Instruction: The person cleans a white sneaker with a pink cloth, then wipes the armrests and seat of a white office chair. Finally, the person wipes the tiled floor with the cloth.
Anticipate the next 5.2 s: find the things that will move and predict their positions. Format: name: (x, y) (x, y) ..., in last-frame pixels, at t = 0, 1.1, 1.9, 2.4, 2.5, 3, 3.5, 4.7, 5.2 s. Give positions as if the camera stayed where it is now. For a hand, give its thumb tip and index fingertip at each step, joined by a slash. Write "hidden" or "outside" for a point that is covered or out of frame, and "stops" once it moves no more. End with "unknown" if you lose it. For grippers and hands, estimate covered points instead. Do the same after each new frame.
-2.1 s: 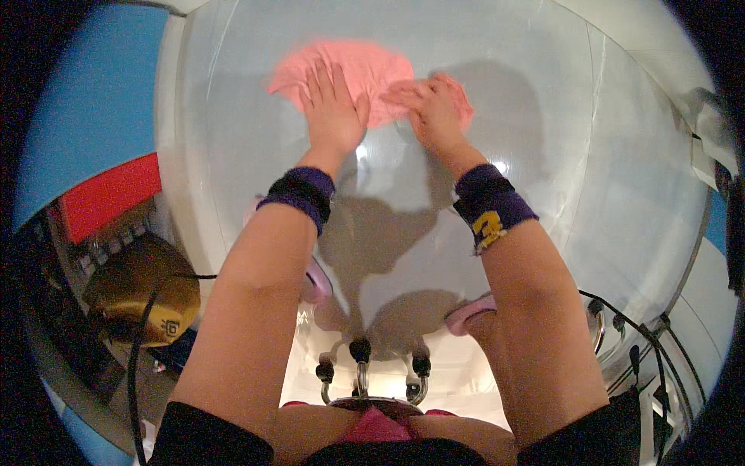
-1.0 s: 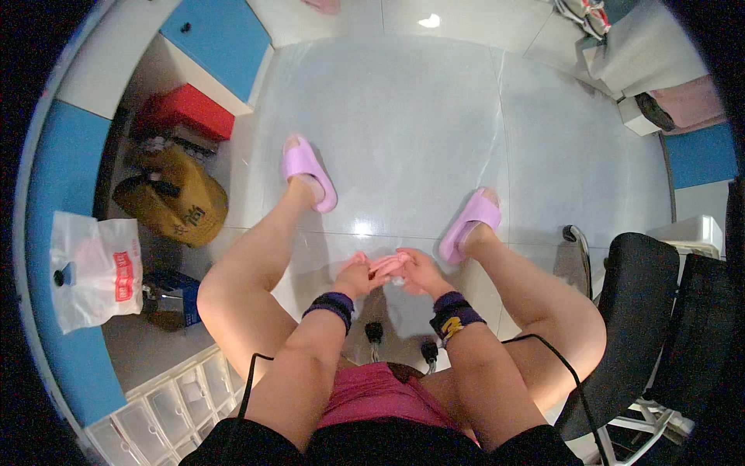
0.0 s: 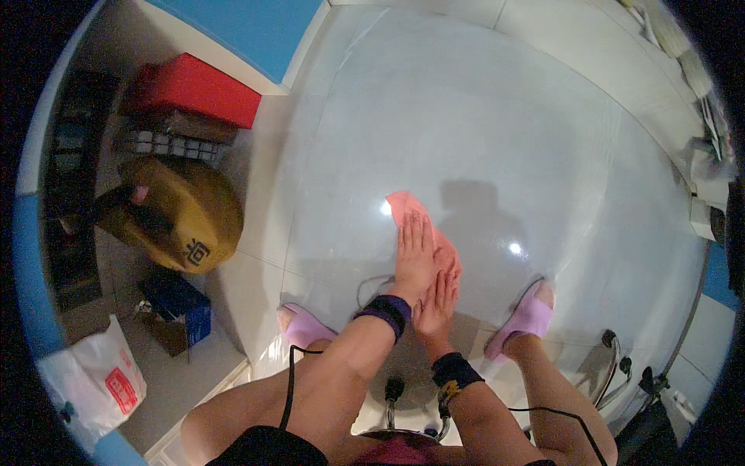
pink cloth: (428, 242) (316, 154) (362, 276) (351, 226) (364, 251) (408, 350) (393, 396) (396, 394) (375, 333)
left hand: (443, 246)/(425, 213) (315, 150)/(287, 132) (379, 277)/(345, 262) (339, 223)/(304, 210) (353, 249)/(318, 236) (398, 354)/(375, 336) (397, 395)/(381, 376) (360, 390)/(358, 380) (376, 350)/(368, 334)
right hand: (420, 295)/(436, 273) (325, 199)/(322, 167) (406, 311)/(388, 295) (380, 239)/(360, 229) (395, 263)/(376, 253) (424, 367)/(414, 359) (406, 403)/(395, 398) (430, 386)/(419, 380) (404, 359)/(401, 347)

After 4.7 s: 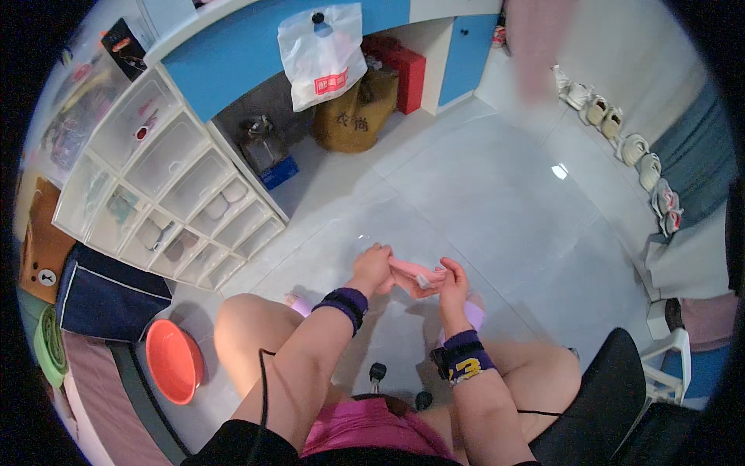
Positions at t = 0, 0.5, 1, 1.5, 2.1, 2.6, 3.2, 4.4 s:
pink cloth: (414, 277) (402, 251) (401, 225) (350, 180) (318, 252) (327, 251) (348, 302) (338, 291)
left hand: (386, 266)/(388, 257) (398, 263)/(399, 245) (409, 227)/(402, 207) (353, 179)/(341, 162) (317, 251)/(298, 237) (335, 256)/(312, 242) (347, 306)/(331, 291) (335, 292)/(310, 286)
right hand: (447, 270)/(441, 259) (414, 282)/(414, 273) (395, 259)/(402, 249) (353, 201)/(353, 187) (338, 273)/(329, 260) (353, 269)/(343, 263) (369, 311)/(360, 310) (361, 297)/(350, 295)

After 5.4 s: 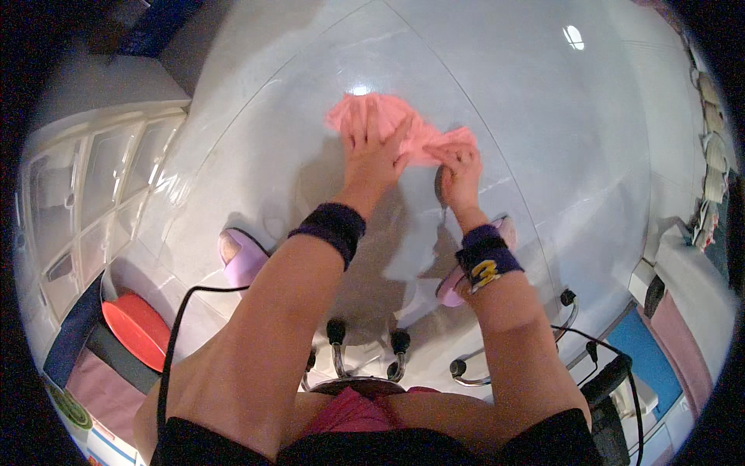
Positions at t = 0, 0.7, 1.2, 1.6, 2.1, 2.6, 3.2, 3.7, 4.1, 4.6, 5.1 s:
pink cloth: (404, 129) (341, 288) (323, 322) (339, 344) (323, 322) (303, 282) (306, 230) (272, 155) (186, 198) (204, 283) (232, 176)
left hand: (405, 154)/(405, 116) (337, 301)/(336, 279) (311, 322)/(305, 301) (300, 333)/(290, 318) (289, 333)/(274, 312) (272, 267)/(261, 244) (345, 234)/(333, 202) (305, 153)/(299, 113) (197, 186)/(175, 161) (203, 264)/(175, 265) (254, 170)/(220, 145)
right hand: (444, 163)/(425, 150) (365, 304)/(354, 298) (343, 328)/(332, 318) (363, 355)/(349, 343) (366, 309)/(358, 297) (335, 287)/(330, 274) (327, 286)/(337, 261) (282, 220)/(292, 188) (217, 242)/(206, 215) (237, 299)/(218, 282) (280, 181)/(259, 165)

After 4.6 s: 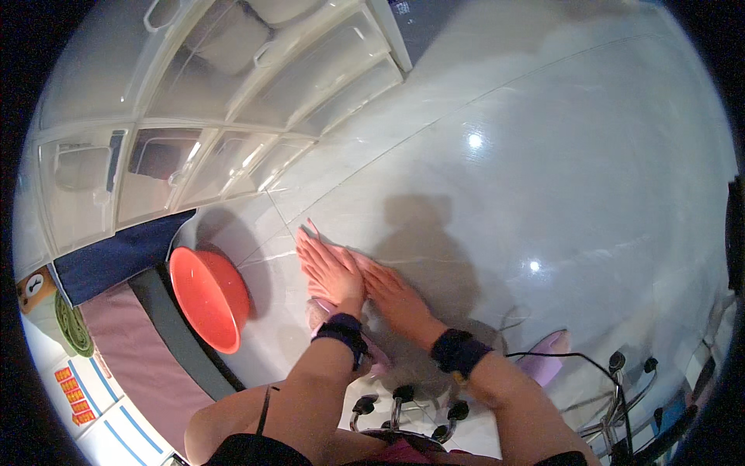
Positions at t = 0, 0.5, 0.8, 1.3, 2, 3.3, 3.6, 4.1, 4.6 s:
pink cloth: (342, 269) (436, 163) (432, 274) (433, 299) (303, 221) (358, 257) (447, 326) (400, 247) (525, 183)
left hand: (344, 248)/(310, 237) (463, 169)/(437, 128) (447, 274)/(426, 241) (446, 312)/(445, 279) (304, 224)/(274, 198) (359, 254)/(320, 250) (446, 329)/(416, 311) (412, 264)/(376, 251) (529, 197)/(519, 155)
right hand: (379, 298)/(364, 273) (485, 190)/(472, 166) (458, 298)/(455, 279) (455, 323)/(448, 308) (330, 257)/(316, 238) (387, 281)/(373, 266) (485, 340)/(467, 331) (412, 246)/(401, 238) (563, 197)/(552, 181)

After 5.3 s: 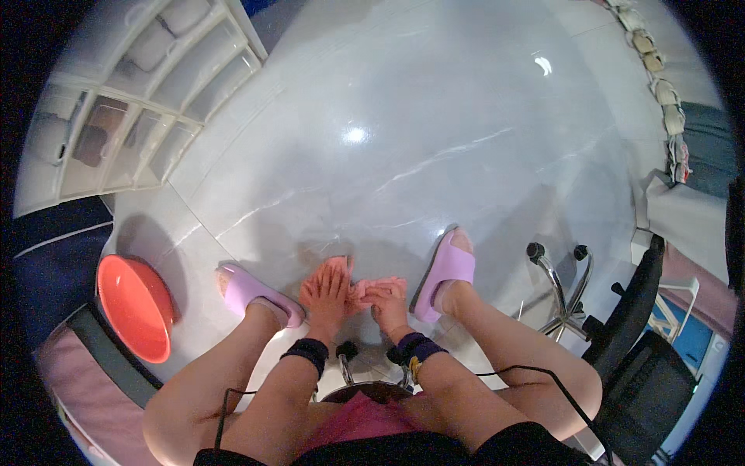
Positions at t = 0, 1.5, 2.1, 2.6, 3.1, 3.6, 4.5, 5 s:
pink cloth: (352, 291) (452, 250) (470, 218) (455, 226) (439, 234) stops
white office chair with black seat: (629, 332) (629, 332) (629, 332) (629, 332) (621, 328) (635, 367) (648, 314) (655, 199)
left hand: (348, 297)/(345, 271) (445, 258)/(432, 246) (475, 224)/(462, 211) (618, 287)/(618, 275) (624, 369)/(625, 359) (603, 421)/(625, 404) (657, 339)/(668, 337) (686, 239)/(707, 246)
right hand: (375, 300)/(363, 295) (478, 272)/(473, 260) (550, 210)/(550, 195) (629, 381)/(637, 376) (571, 392)/(569, 398) (575, 413)/(574, 414) (589, 368)/(596, 373) (618, 287)/(622, 279)

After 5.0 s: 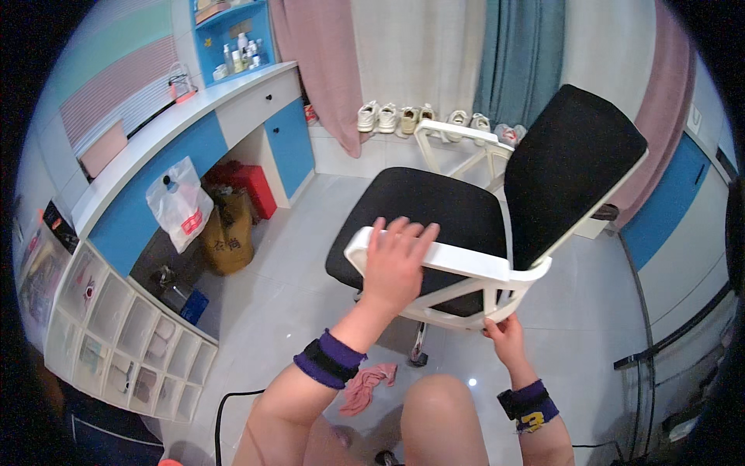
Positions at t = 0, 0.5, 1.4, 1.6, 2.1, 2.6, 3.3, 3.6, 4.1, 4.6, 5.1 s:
pink cloth: (367, 387) (367, 387) (367, 387) (368, 388) (374, 379) (353, 347) (402, 305) (413, 357) (434, 388) (451, 339) (437, 305)
white office chair with black seat: (460, 233) (327, 210) (242, 227) (257, 228) (244, 247) stops
left hand: (414, 262)/(433, 235) (288, 254)/(291, 225) (165, 266)/(144, 241) (219, 301)/(217, 278) (370, 393)/(367, 382) (369, 372)/(360, 359) (403, 325)/(404, 309) (429, 381)/(418, 363) (458, 385)/(442, 384) (461, 343)/(449, 344) (446, 321)/(431, 321)
right hand: (486, 320)/(493, 309) (350, 296)/(352, 295) (302, 364)/(301, 356) (362, 387)/(362, 381) (372, 390)/(370, 379) (356, 352)/(346, 343) (407, 304)/(401, 294) (419, 355)/(408, 347) (440, 379)/(436, 377) (459, 327)/(456, 325) (443, 301)/(435, 295)

